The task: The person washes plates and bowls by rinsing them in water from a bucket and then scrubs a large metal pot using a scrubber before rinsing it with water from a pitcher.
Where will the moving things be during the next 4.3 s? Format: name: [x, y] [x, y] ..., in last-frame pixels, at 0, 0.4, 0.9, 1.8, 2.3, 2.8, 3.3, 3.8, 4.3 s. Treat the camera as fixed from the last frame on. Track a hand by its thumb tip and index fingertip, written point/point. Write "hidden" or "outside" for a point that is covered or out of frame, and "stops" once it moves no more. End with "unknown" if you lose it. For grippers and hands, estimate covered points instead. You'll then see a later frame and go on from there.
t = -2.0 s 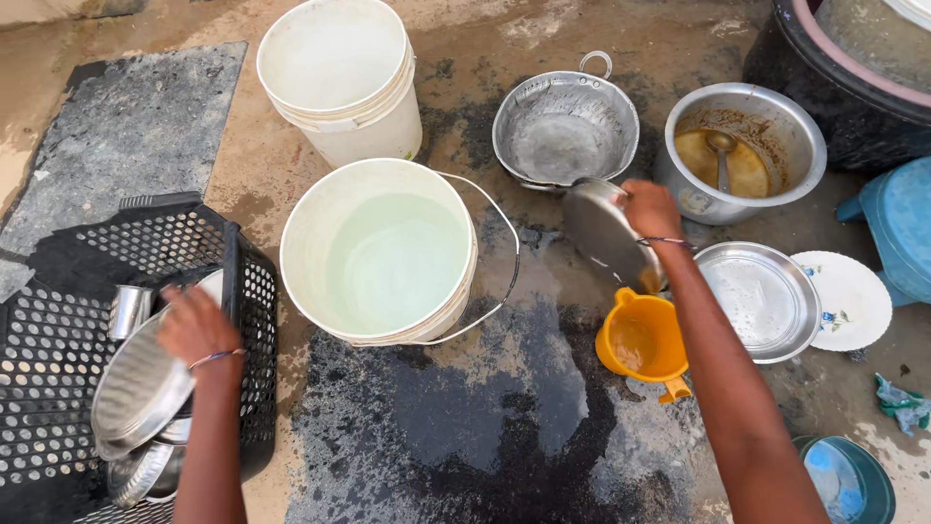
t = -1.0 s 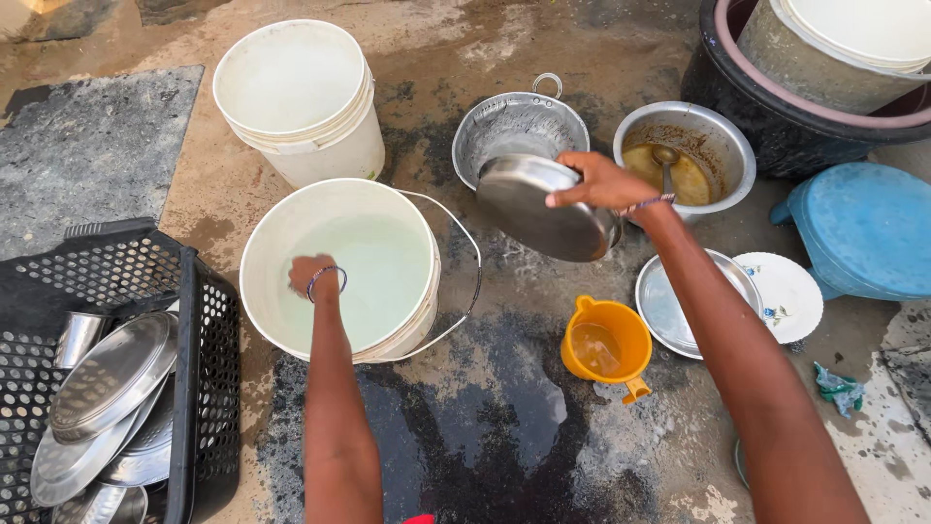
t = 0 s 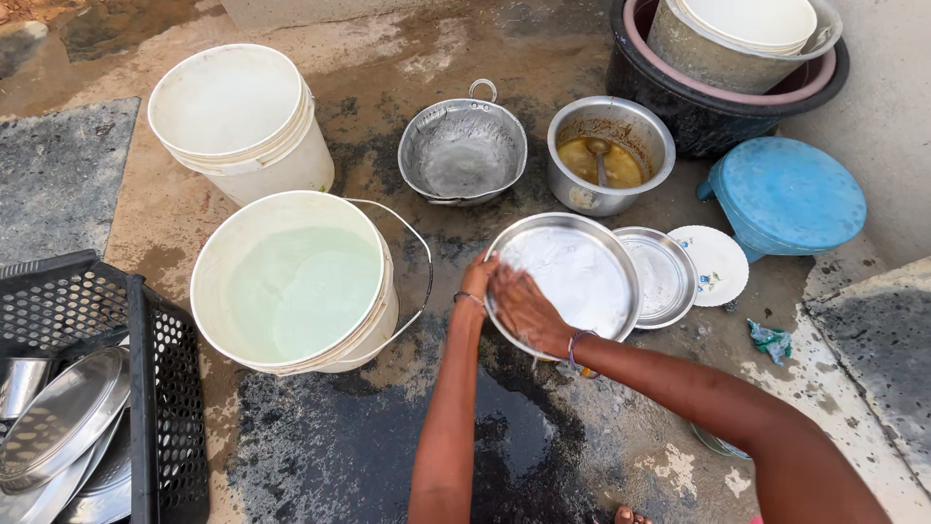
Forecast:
large flat steel plate: [563, 284] [557, 268] [558, 270] [519, 250] [510, 238] [503, 274] [298, 293] [323, 298] [184, 315]
small rimmed steel plate: [655, 277] [655, 277] [655, 277] [655, 277] [655, 277] [655, 277] [655, 277] [655, 277] [624, 280]
left hand: [500, 256]/[502, 241] [492, 268]/[495, 251] [488, 249]/[484, 231] [307, 260]/[311, 263] [566, 281]/[575, 265] [491, 189]/[477, 215] [286, 236]/[279, 257] [389, 303]/[386, 292] [95, 372]/[105, 344]
right hand: [500, 303]/[501, 268] [493, 295]/[487, 256] [513, 249]/[524, 223] [577, 255]/[564, 256] [576, 262]/[561, 254] [572, 239]/[560, 243] [557, 272]/[547, 271] [641, 291]/[632, 288] [622, 341]/[629, 329]

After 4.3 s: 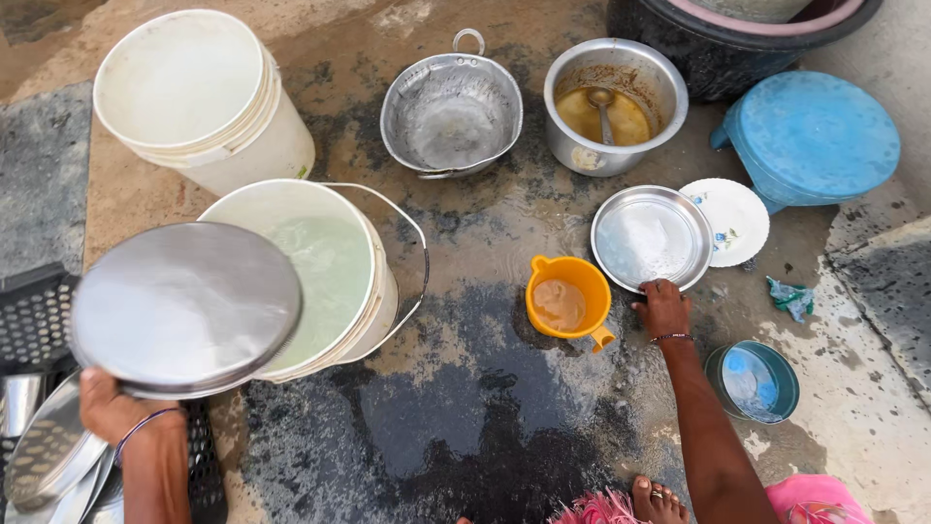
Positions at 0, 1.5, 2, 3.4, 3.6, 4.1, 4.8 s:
large flat steel plate: [185, 309] [18, 495] stops
small rimmed steel plate: [650, 240] [483, 200] [517, 207] [532, 224] [545, 195] [491, 188] [509, 230]
left hand: [104, 367]/[109, 337] [313, 208]/[307, 213] [372, 159]/[380, 162] [468, 180]/[468, 172] [473, 171]/[479, 175] [428, 169]/[451, 174] [473, 218]/[471, 219]
right hand: [641, 299]/[649, 286] [477, 166]/[473, 156] [493, 165]/[491, 153] [524, 288]/[509, 264] [596, 190]/[598, 182] [521, 210]/[525, 166] [537, 110]/[546, 153]

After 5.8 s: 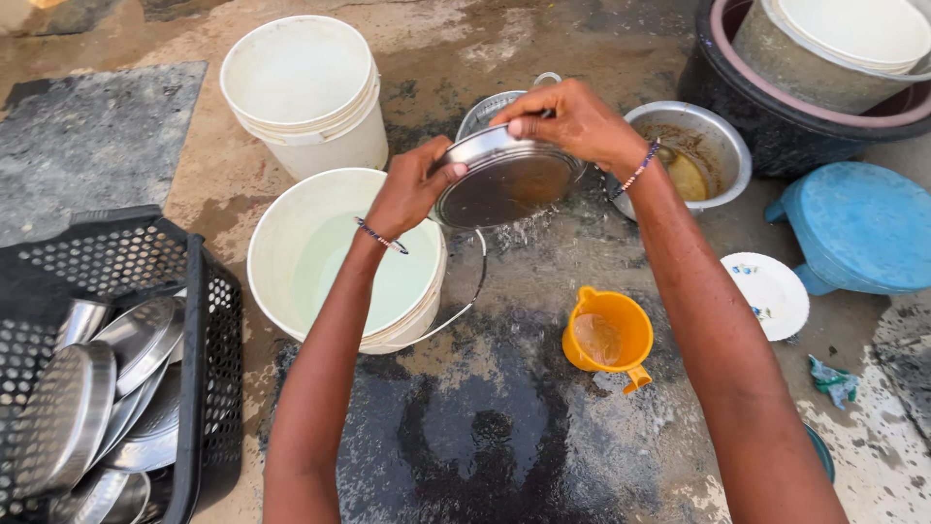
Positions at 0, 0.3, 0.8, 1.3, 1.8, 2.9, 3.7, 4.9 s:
small rimmed steel plate: [508, 178] [336, 237] [367, 277] [249, 293] [38, 457] [30, 454] stops
white floral plate: [765, 295] [765, 295] [765, 295] [725, 285] [725, 333] [517, 223] [524, 210] [496, 247]
left hand: [462, 169]/[451, 159] [322, 208]/[308, 212] [398, 288]/[394, 279] [159, 306]/[169, 298] [60, 452]/[95, 430] [353, 209]/[347, 214] [483, 196]/[492, 189] [380, 203]/[394, 201]
right hand: [511, 132]/[501, 120] [513, 173]/[505, 165] [695, 303]/[699, 296] [704, 301]/[709, 296] [703, 325]/[712, 327] [518, 197]/[506, 186] [548, 206]/[543, 198] [545, 282]/[530, 271]

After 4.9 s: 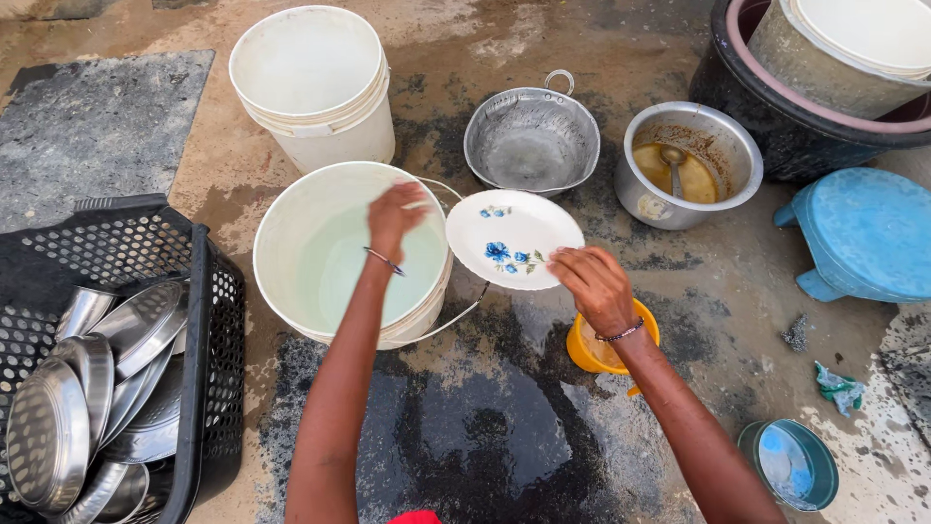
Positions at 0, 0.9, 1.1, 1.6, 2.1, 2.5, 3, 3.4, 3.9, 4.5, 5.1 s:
white floral plate: [515, 239] [537, 222] [409, 184] [360, 271] [248, 318] [108, 375] [108, 375] [108, 375] [108, 375] hidden hidden
orange plastic pitcher: [608, 342] [608, 342] [608, 342] [608, 342] [602, 332] [560, 338] [496, 375] stops
two-handled metal pan: [531, 141] [531, 141] [531, 141] [531, 141] [531, 141] [531, 141] [531, 141] [531, 141] [531, 141] [520, 136] [627, 167]
deep metal pot with ladle: [688, 163] [688, 163] [688, 163] [688, 163] [688, 163] [688, 163] [688, 163] [696, 147] [692, 178] [716, 193] [694, 214]
left hand: [394, 193]/[408, 191] [503, 258]/[508, 225] [394, 201]/[384, 183] [406, 270]/[396, 260] [161, 332]/[145, 328] [194, 319]/[177, 305] [444, 296]/[439, 241] [440, 293]/[430, 234] [508, 202]/[471, 202] [465, 196]/[442, 188] [527, 214]/[528, 184]
right hand: [562, 275]/[547, 264] [593, 233]/[580, 217] [608, 216]/[603, 192] [585, 271]/[574, 260] [554, 344]/[572, 329] [541, 378]/[541, 375] [533, 286]/[531, 282] [667, 220]/[666, 199] [673, 250]/[662, 235] [665, 260]/[658, 242] [846, 397]/[852, 377]

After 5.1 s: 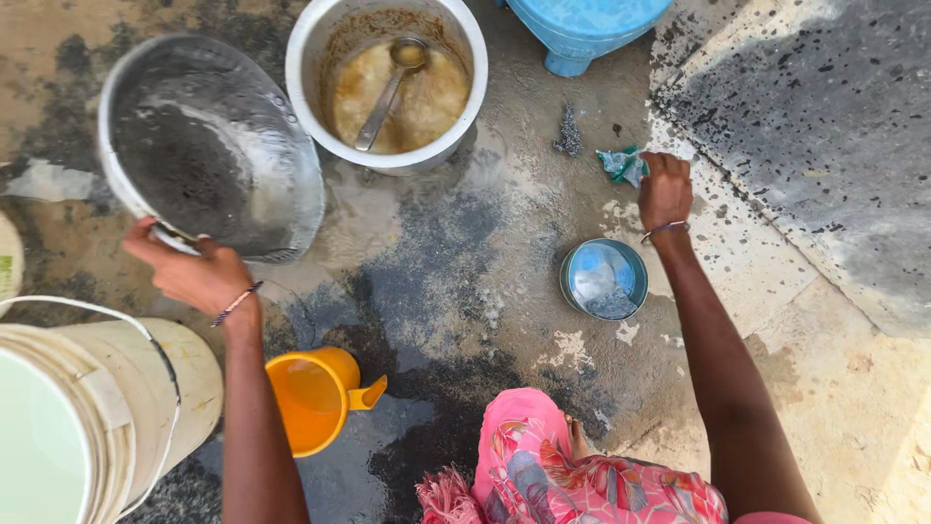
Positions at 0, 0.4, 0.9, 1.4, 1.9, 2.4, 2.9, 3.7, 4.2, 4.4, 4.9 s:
two-handled metal pan: [212, 150] [242, 153] [246, 211] [307, 328] [429, 318] [421, 319] [399, 343] [400, 355] [395, 344] [402, 337] [375, 331]
small pale blue scrubber: hidden hidden [617, 300] [598, 278] [590, 272] [457, 266] [480, 259] [491, 285] [416, 200] [403, 225] [474, 258]
left hand: [200, 245]/[152, 223] [234, 235]/[183, 208] [229, 259]/[183, 255] [322, 363]/[279, 360] [396, 371]/[343, 325] [402, 348]/[362, 323] [382, 363]/[346, 320] [386, 356]/[359, 307] [368, 349]/[338, 303] [373, 343]/[344, 294] [347, 339]/[325, 289]
right hand: [641, 177]/[637, 156] [633, 189]/[633, 171] [616, 340]/[608, 321] [593, 293]/[590, 279] [594, 271]/[592, 260] [478, 265]/[472, 258] [480, 261]/[481, 258] [491, 253]/[496, 254] [409, 215]/[410, 212] [409, 212]/[416, 211] [476, 268]/[466, 260]

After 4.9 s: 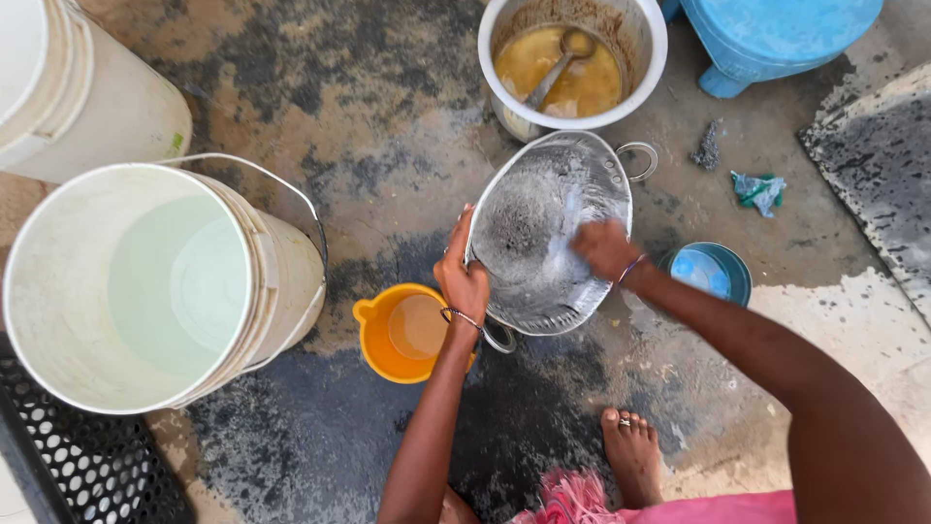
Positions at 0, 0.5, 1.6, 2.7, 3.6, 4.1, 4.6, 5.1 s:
two-handled metal pan: [550, 233] [570, 245] [544, 248] [541, 257] [510, 241] [508, 239] [519, 244] [525, 242]
small pale blue scrubber: [577, 240] [575, 299] [581, 169] [497, 306] [503, 158] [494, 212] [490, 291] [548, 263]
left hand: [468, 266]/[470, 210] [485, 266]/[508, 210] [506, 202]/[546, 151] [480, 244]/[506, 194] [490, 177]/[519, 139] [485, 182]/[510, 144] [498, 183]/[524, 146] [526, 183]/[559, 146]
right hand: [577, 250]/[569, 240] [577, 297]/[564, 277] [593, 207]/[563, 197] [486, 310]/[494, 276] [538, 168]/[508, 160] [465, 256]/[480, 238] [483, 308]/[482, 280] [536, 288]/[530, 256]

